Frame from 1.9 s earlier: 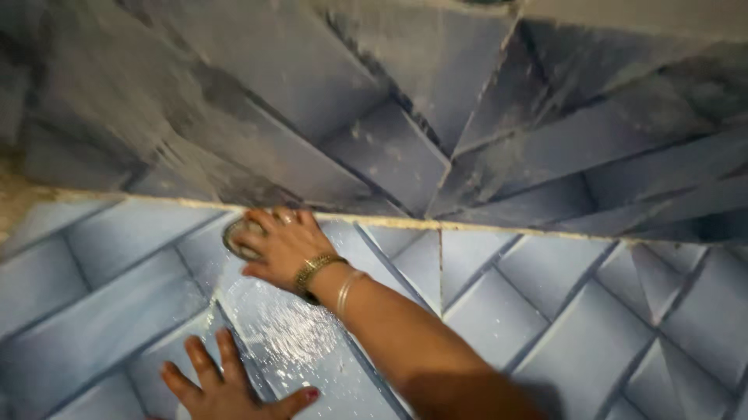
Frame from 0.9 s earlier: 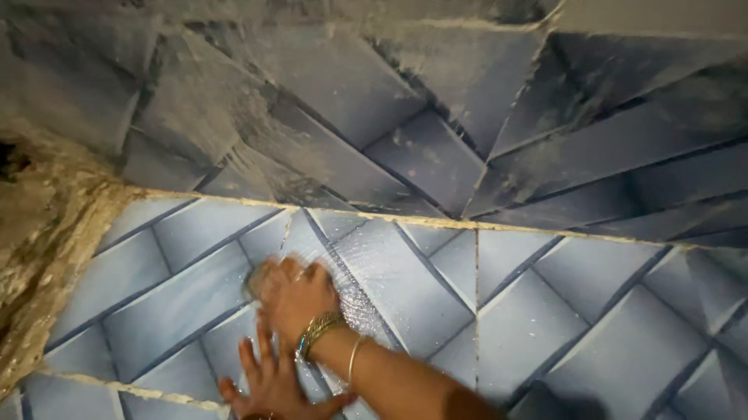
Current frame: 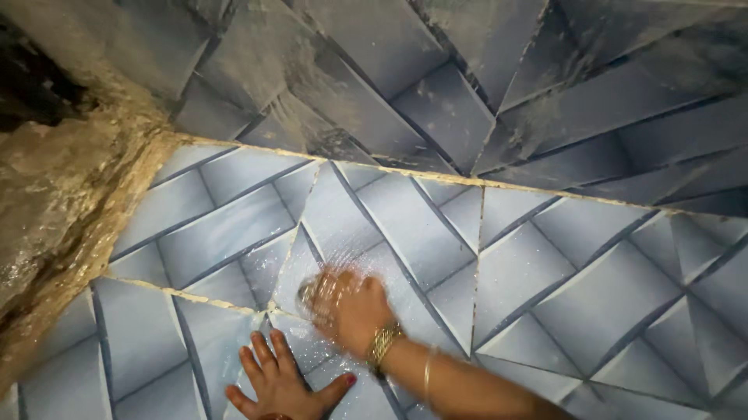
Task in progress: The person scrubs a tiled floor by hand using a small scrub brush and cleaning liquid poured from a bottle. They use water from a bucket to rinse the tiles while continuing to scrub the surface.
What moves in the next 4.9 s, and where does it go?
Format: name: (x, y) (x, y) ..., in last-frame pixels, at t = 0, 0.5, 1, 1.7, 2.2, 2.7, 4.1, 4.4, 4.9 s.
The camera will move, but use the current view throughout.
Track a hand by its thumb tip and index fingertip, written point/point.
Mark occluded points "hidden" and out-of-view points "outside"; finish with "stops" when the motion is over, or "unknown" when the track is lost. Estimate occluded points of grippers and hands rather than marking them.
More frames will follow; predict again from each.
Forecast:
small oval scrub brush: (320, 296) (337, 356) (241, 395) (315, 396) (284, 374) (300, 334) (325, 372) (351, 342) (376, 368)
left hand: (355, 384)/(270, 332) outside/(283, 378) outside/(196, 408) outside/(203, 415) outside (221, 419)/(179, 415) outside/(314, 356) (374, 418)/(345, 329) (363, 414)/(374, 350)
right hand: (338, 288)/(330, 263) (329, 383)/(337, 340) outside/(246, 377) outside/(304, 385) (280, 409)/(269, 367) (283, 377)/(280, 333) (326, 400)/(309, 355) (353, 372)/(342, 319) (377, 395)/(374, 337)

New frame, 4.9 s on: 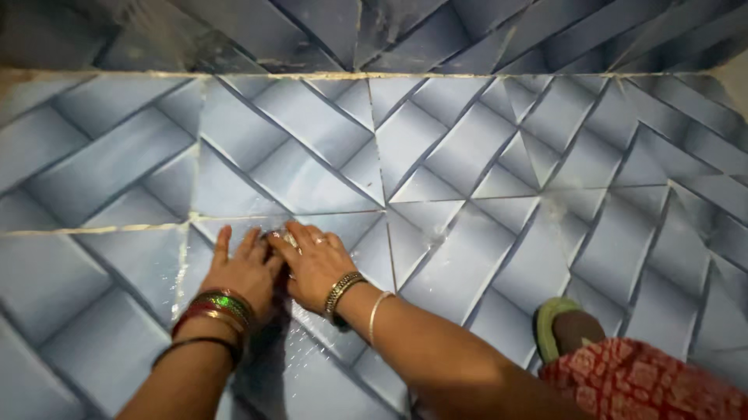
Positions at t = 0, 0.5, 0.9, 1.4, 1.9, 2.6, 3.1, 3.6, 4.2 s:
small oval scrub brush: (278, 259) (273, 284) (274, 281) (267, 255) (260, 216) (245, 268) (268, 251) (256, 234) (269, 282)
left hand: (277, 300)/(273, 248) (263, 308)/(266, 256) (251, 316)/(279, 256) (268, 276)/(281, 215) (259, 253)/(274, 185) (278, 336)/(252, 254) (310, 304)/(273, 226) (295, 286)/(260, 214) (279, 330)/(261, 245)
right hand: (285, 280)/(269, 233) (290, 333)/(269, 294) (284, 318)/(261, 287) (262, 276)/(263, 239) (260, 239)/(264, 223) (260, 295)/(256, 275) (283, 289)/(286, 263) (263, 270)/(265, 256) (282, 315)/(275, 299)

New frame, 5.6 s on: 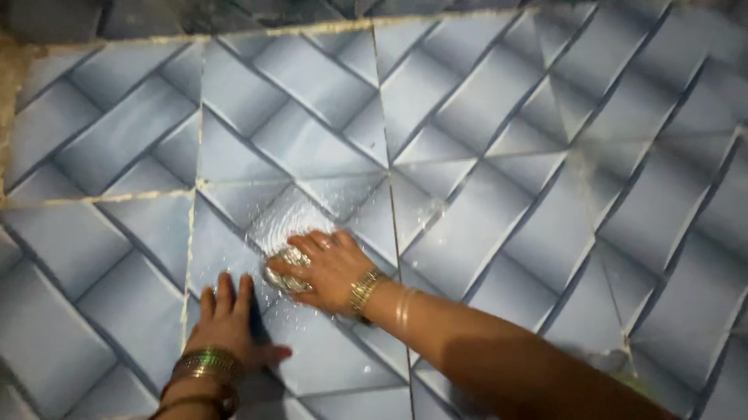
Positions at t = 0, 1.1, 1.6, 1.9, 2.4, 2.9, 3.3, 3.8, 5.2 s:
small oval scrub brush: (292, 270) (296, 202) (262, 193) (281, 250) (277, 307) (286, 354) (204, 332) (190, 341) (95, 228)
left hand: (287, 353)/(246, 269) (287, 347)/(213, 286) (295, 341)/(215, 288) (292, 344)/(201, 296) (219, 301)/(191, 282) (196, 324)/(189, 308) (180, 335)/(185, 317) (166, 340)/(162, 319) (129, 230)/(96, 206)
right hand: (294, 302)/(271, 264) (297, 241)/(298, 200) (264, 232)/(262, 192) (296, 278)/(276, 242) (305, 323)/(270, 300) (306, 363)/(272, 345) (227, 354)/(196, 336) (204, 361)/(183, 349) (178, 302)/(160, 271)

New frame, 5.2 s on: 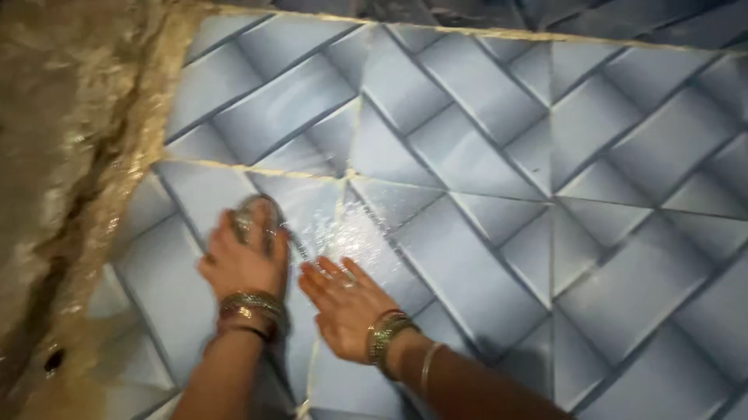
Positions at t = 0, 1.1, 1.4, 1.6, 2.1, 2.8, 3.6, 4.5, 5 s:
small oval scrub brush: (255, 228) (252, 206) (279, 203) (291, 256) (292, 224) (218, 211) (225, 281) (165, 317) (276, 292)
left hand: (282, 236)/(260, 205) (280, 221)/(262, 189) (298, 220)/(277, 190) (314, 262)/(292, 226) (313, 242)/(297, 209) (250, 217)/(229, 191) (251, 295)/(226, 265) (203, 320)/(172, 296) (284, 302)/(265, 266)
right hand: (318, 327)/(304, 287) (321, 292)/(320, 245) (330, 290)/(327, 243) (325, 284)/(322, 238) (329, 287)/(325, 241) (334, 278)/(329, 241) (316, 288)/(309, 246) (316, 294)/(309, 249) (323, 302)/(316, 255)

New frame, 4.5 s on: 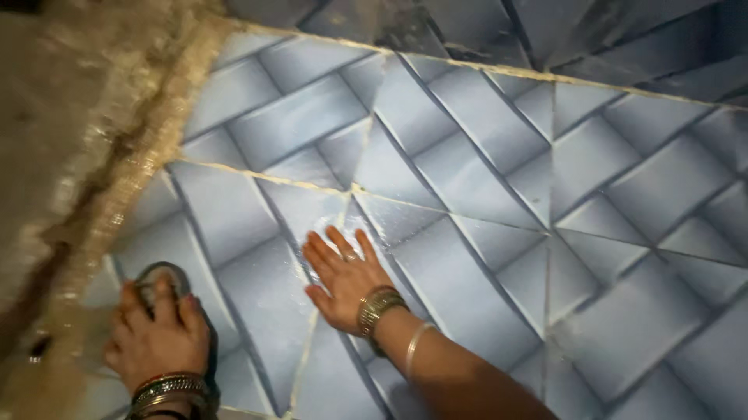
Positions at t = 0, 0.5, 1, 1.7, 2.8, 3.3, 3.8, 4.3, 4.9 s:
small oval scrub brush: (161, 294) (272, 280) (254, 181) (268, 88) (248, 89) (247, 128) (290, 143) (283, 45) (307, 47)
left hand: (197, 301)/(170, 274) (278, 291)/(264, 255) (273, 193)/(255, 164) (287, 102)/(277, 73) (274, 103)/(261, 73) (274, 152)/(251, 115) (288, 196)/(280, 164) (276, 147)/(231, 123) (274, 141)/(227, 116)
right hand: (311, 285)/(309, 243) (317, 294)/(314, 248) (319, 283)/(319, 239) (309, 252)/(309, 209) (307, 196)/(313, 159) (320, 182)/(324, 154) (293, 176)/(289, 134) (279, 81)/(275, 59) (302, 71)/(303, 42)

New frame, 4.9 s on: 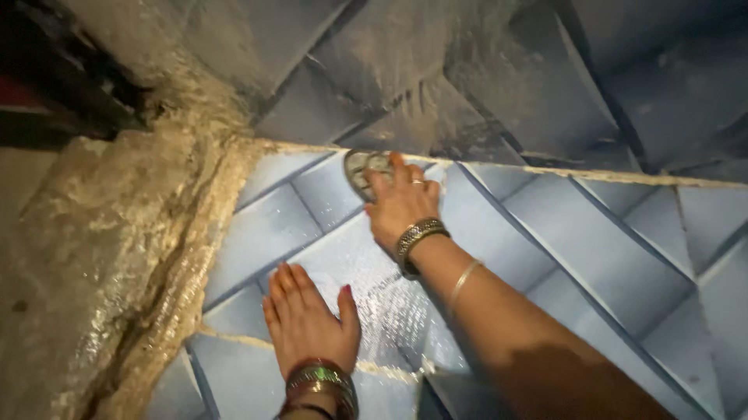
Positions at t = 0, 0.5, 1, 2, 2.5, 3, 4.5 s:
small oval scrub brush: (374, 177) (397, 306) (524, 297) outside outside outside outside
left hand: (342, 292)/(289, 268) (354, 315)/(327, 275) outside/(422, 379) outside outside outside outside
right hand: (370, 204)/(369, 172) (408, 327)/(406, 289) (515, 344)/(527, 302) outside outside outside outside

